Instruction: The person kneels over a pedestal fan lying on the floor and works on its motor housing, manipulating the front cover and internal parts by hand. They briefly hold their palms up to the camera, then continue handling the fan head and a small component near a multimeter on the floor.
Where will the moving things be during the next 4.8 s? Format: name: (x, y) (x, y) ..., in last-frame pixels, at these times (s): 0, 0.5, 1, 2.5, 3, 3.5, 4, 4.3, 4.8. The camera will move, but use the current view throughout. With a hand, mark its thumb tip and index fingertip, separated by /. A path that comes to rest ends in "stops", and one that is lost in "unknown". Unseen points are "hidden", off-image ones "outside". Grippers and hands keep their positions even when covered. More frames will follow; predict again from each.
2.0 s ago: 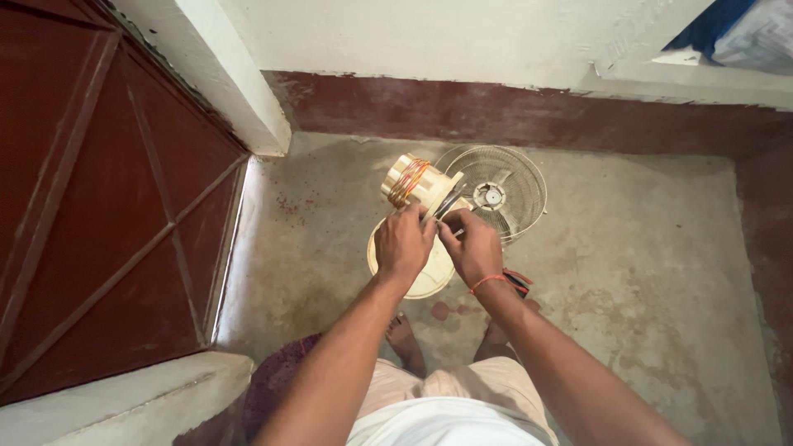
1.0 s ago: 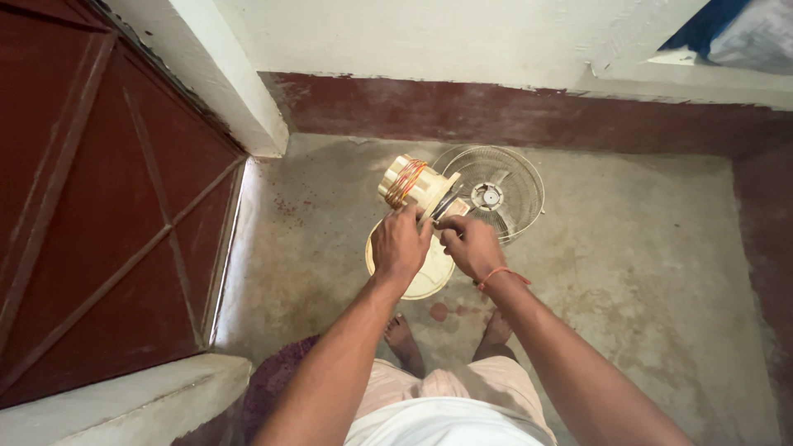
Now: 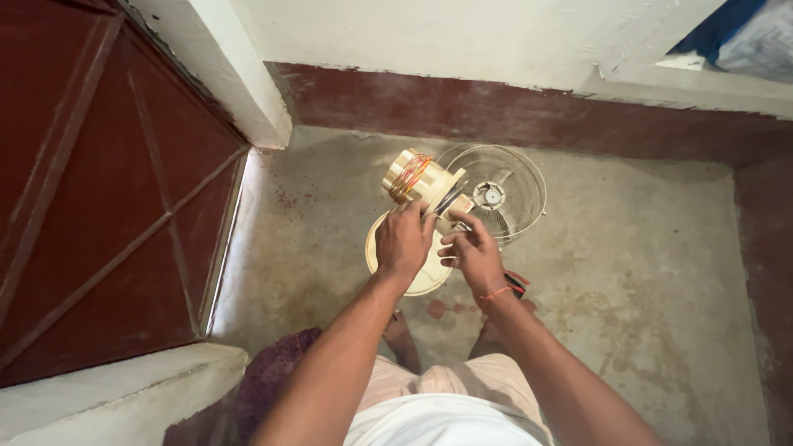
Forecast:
right hand: (454, 240)/(449, 217) (452, 245)/(442, 224) (447, 251)/(437, 230) (453, 246)/(441, 227) (456, 243)/(447, 224) stops

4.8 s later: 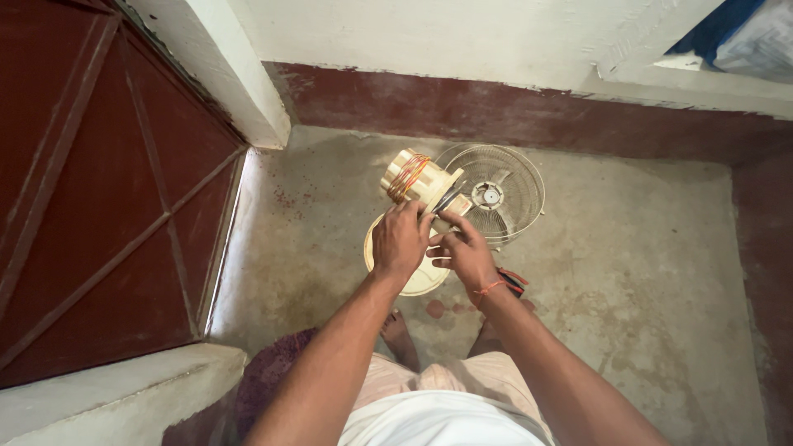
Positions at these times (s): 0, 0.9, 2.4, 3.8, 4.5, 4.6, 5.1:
right hand: (446, 236)/(439, 218) (446, 237)/(438, 223) (435, 228)/(460, 185) (440, 248)/(444, 215) stops

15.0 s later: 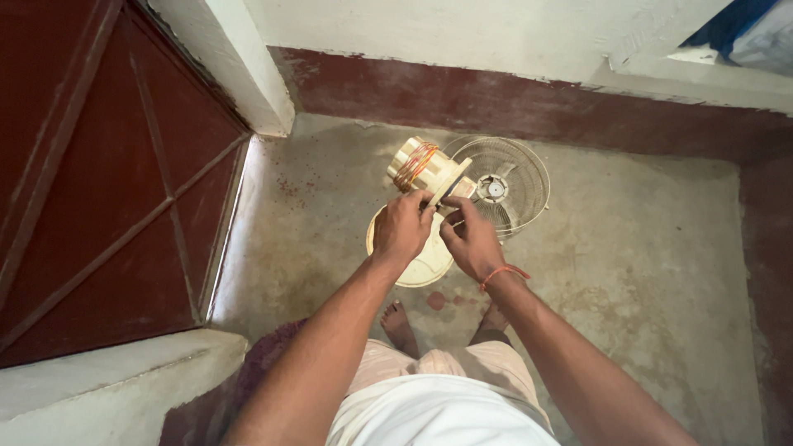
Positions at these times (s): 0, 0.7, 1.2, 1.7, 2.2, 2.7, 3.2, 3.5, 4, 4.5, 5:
right hand: (444, 226)/(447, 202) (448, 221)/(449, 202) (439, 210)/(446, 204) (443, 207)/(447, 202) (442, 209)/(450, 204) (447, 205)/(448, 207) (442, 211)/(448, 207) (442, 213)/(446, 211) (439, 210)/(447, 206) stops

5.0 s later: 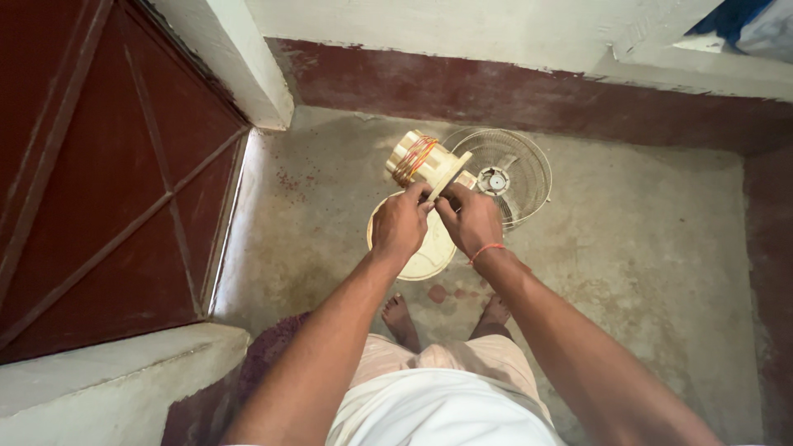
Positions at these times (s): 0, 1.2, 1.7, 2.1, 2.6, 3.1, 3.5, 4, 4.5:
cream pedestal fan motor head wrapped in orange cord: (429, 165) (428, 167) (428, 166) (428, 163) (411, 162) stops
left hand: (431, 203)/(429, 190) (429, 204)/(429, 192) (426, 203)/(427, 190) (429, 202)/(426, 190) (350, 157)/(420, 145) (351, 152)/(448, 132) (393, 164)/(492, 133) (462, 229)/(535, 167) (471, 261)/(551, 196)
right hand: (439, 200)/(442, 191) (439, 202)/(439, 194) (439, 208)/(445, 197) (445, 199)/(441, 196) (561, 172)/(480, 150) (595, 163)/(495, 122) (623, 149)/(523, 122) (666, 157)/(567, 152) (681, 189)/(582, 183)

